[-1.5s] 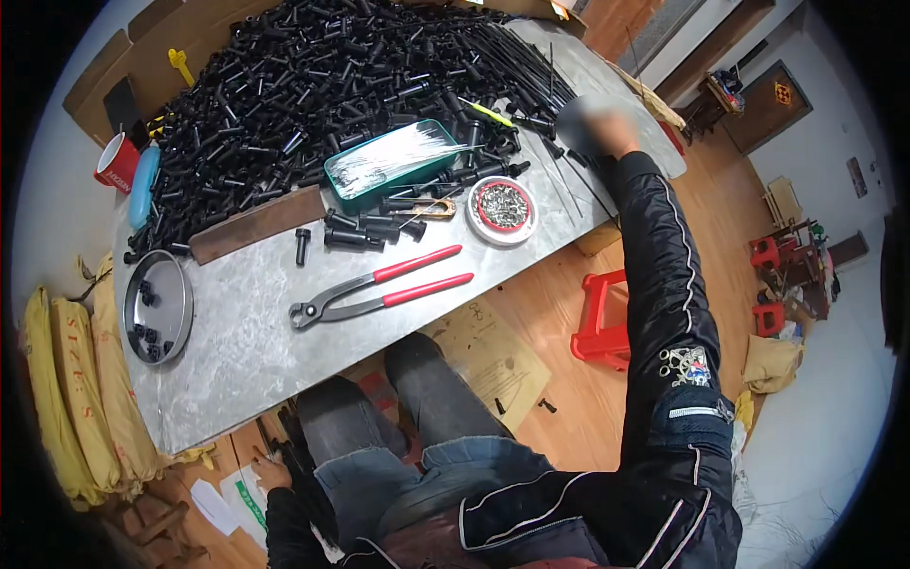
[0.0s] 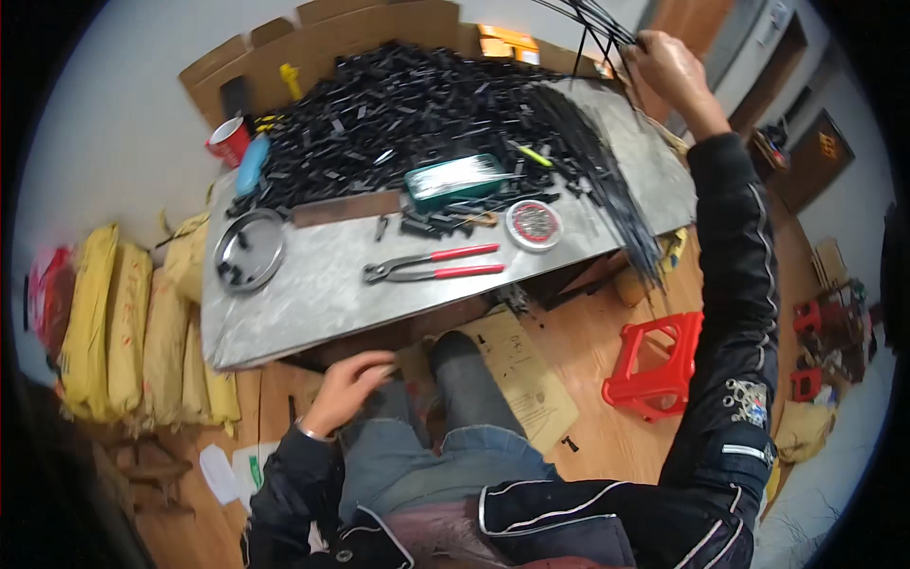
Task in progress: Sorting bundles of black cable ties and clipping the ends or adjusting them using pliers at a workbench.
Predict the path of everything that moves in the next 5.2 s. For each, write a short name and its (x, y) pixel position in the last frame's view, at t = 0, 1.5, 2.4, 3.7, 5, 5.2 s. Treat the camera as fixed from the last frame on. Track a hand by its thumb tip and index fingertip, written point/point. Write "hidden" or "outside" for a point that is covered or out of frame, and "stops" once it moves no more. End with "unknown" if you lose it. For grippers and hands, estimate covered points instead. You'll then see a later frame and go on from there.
bundle of thin black ribs: (604, 26) (276, 208) (286, 186) (343, 262) (340, 285) (339, 289)
left hand: (381, 368)/(391, 358) (243, 124)/(273, 122) (307, 179)/(332, 162) (304, 282)/(292, 235) unknown
right hand: (628, 47)/(640, 51) (300, 251)/(295, 273) (414, 244)/(418, 200) (328, 256)/(317, 252) (381, 196)/(372, 188) (374, 207)/(364, 195)

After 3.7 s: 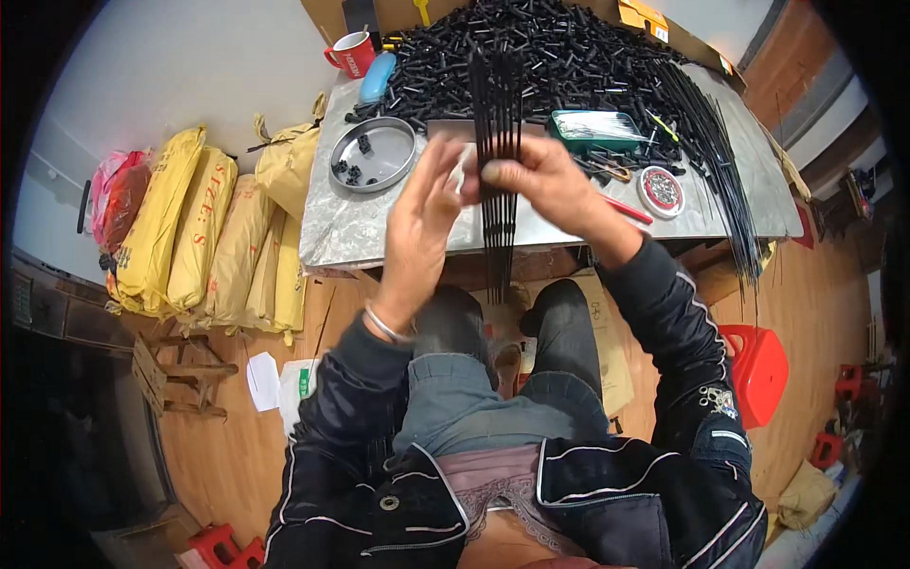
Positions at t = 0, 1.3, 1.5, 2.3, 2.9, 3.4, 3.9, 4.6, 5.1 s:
bundle of thin black ribs: (498, 178) (501, 196) (502, 199) (512, 197) (508, 204) (505, 216) (504, 189) (528, 198) (527, 198)
thin silver wire: hidden (536, 121) (529, 122) (540, 126) (529, 121) (460, 119) (459, 109) (552, 117) (571, 123)
right hand: (486, 168)/(470, 164) (566, 120)/(560, 110) (556, 129)/(551, 115) (554, 126)/(551, 110) (527, 132)/(549, 112) (477, 132)/(499, 113) (477, 113)/(480, 99) (534, 127)/(536, 123) (499, 113)/(525, 86)

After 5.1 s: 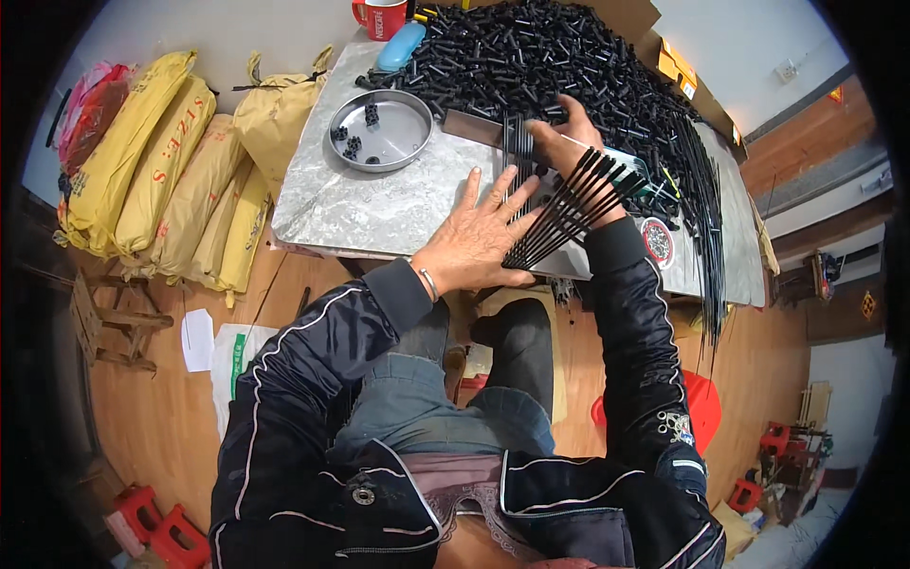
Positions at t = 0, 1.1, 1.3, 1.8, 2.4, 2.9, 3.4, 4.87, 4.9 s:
bundle of thin black ribs: (537, 220) (501, 220) (498, 220) (509, 211) (512, 201) stops
thin silver wire: (604, 161) (541, 123) (540, 139) (570, 170) (614, 263) (624, 266) (629, 257) (656, 235) (656, 233)
thin silver wire: hidden hidden hidden (558, 133) (538, 127) (534, 118) (529, 127) (528, 137) (528, 137)
left hand: (530, 274)/(542, 205) (504, 276)/(531, 203) (505, 279)/(531, 204) (514, 282)/(528, 201) (520, 285)/(530, 206) (513, 290)/(533, 204) (524, 287)/(533, 207) stops
right hand: (529, 124)/(559, 104) (624, 213)/(622, 209) (623, 213)/(626, 211) (573, 137)/(572, 132) (553, 129)/(554, 125) (545, 124)/(547, 124) (538, 123)/(547, 130) (536, 137)/(546, 138) (538, 137)/(547, 138)

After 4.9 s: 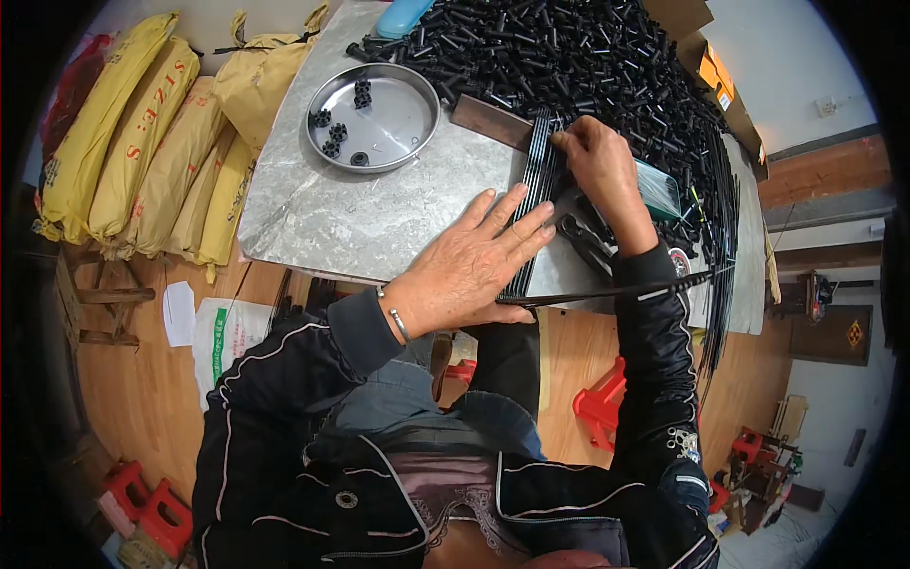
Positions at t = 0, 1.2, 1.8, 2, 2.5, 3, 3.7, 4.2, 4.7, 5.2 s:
bundle of thin black ribs: (529, 220) (524, 208) (518, 207) (521, 209) (521, 207) (524, 207) (521, 205) (518, 200) stops
thin silver wire: (685, 284) (514, 316) (514, 327) (523, 325) (529, 322) (527, 316) (497, 316) (461, 312) (399, 304) (378, 295)
left hand: (525, 315)/(548, 228) (509, 318)/(538, 238) (502, 319)/(531, 239) (507, 320)/(536, 238) (506, 318)/(534, 237) (509, 325)/(539, 239) (505, 324)/(538, 237) (499, 320)/(535, 238) (490, 319)/(535, 238) (489, 317)/(533, 237)
right hand: (562, 136)/(571, 138) (575, 144)/(571, 138) (576, 140)/(570, 135) (577, 139)/(572, 134) (576, 140)/(571, 133) (578, 140)/(574, 133) (568, 134)/(564, 127) (570, 134)/(566, 129) (566, 132)/(561, 128) (561, 133)/(554, 130)

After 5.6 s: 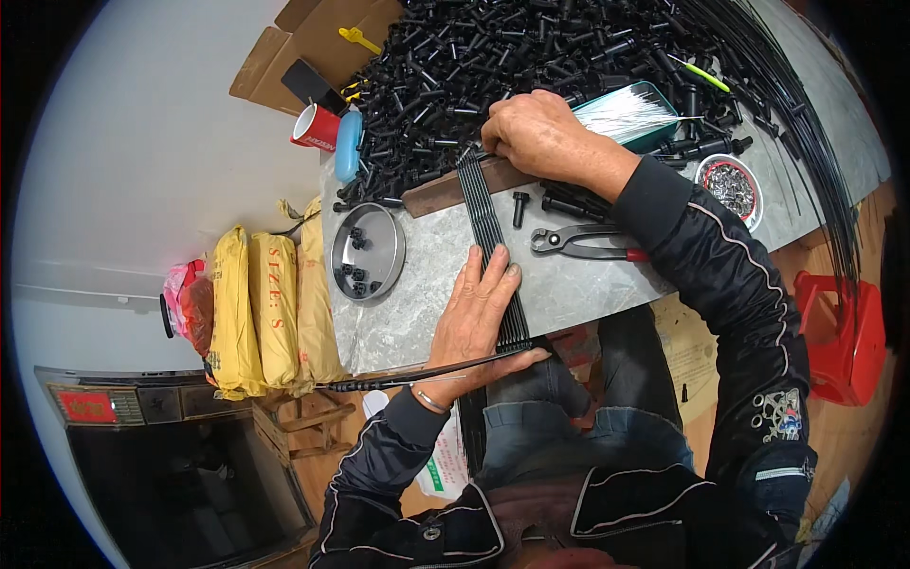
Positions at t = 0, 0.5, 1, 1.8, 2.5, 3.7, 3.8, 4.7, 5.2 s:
bundle of thin black ribs: (491, 242) (493, 243) (496, 246) (498, 254) (496, 247) (505, 261) stops
thin silver wire: (408, 380) (417, 383) (512, 332) (547, 293) (519, 287) (568, 325) (577, 327) (595, 327) (606, 326)
thin silver wire: (482, 155) (475, 155) (485, 150) (499, 146) (501, 145) (493, 155) stops
right hand: (507, 144)/(492, 145) (492, 149)/(484, 145) (505, 145)/(493, 143) (525, 135)/(523, 134) (517, 137)/(516, 131) (528, 132)/(522, 131) (527, 133)/(520, 132) (520, 137)/(515, 136) (513, 138)/(508, 137)

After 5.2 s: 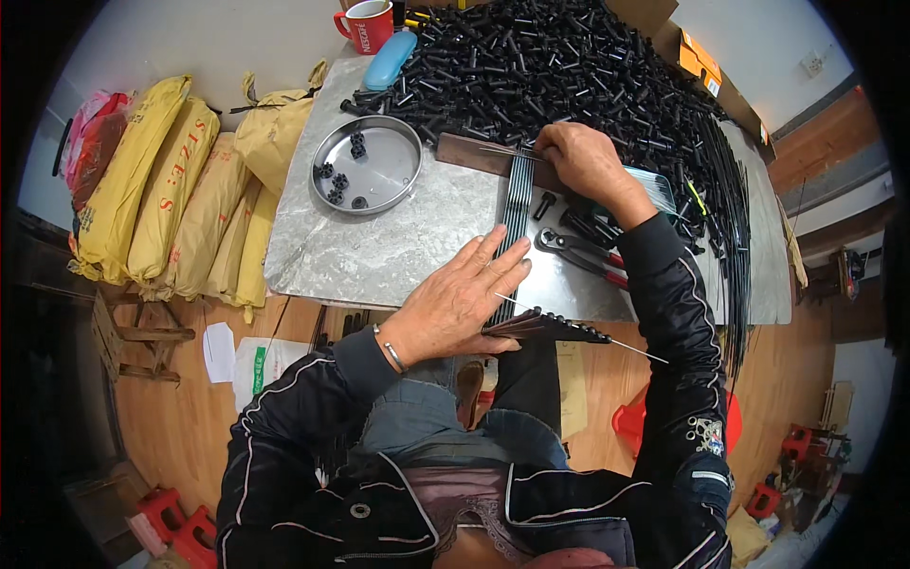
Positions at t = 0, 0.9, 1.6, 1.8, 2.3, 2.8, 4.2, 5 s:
bundle of thin black ribs: (515, 239) (514, 235) (518, 266) (503, 220) (459, 365) (439, 465) (559, 409) (521, 446)
thin silver wire: (580, 327) (589, 320) (571, 289) hidden hidden hidden (552, 386) hidden
thin silver wire: (520, 152) (519, 150) (514, 148) (489, 149) (546, 413) hidden hidden (520, 367)
left hand: (503, 343)/(528, 266) (513, 339)/(526, 264) (510, 332)/(527, 266) (482, 316)/(508, 269) (444, 410)/(442, 376) (490, 439)/(484, 444) (579, 411)/(576, 408) (564, 395)/(563, 373)
right hand: (554, 151)/(547, 147) (563, 149)/(557, 147) (526, 216)/(500, 197) (506, 223)/(484, 197) (498, 406)/(498, 406) (471, 464)/(467, 446) (657, 346)/(615, 295) (575, 373)/(576, 367)

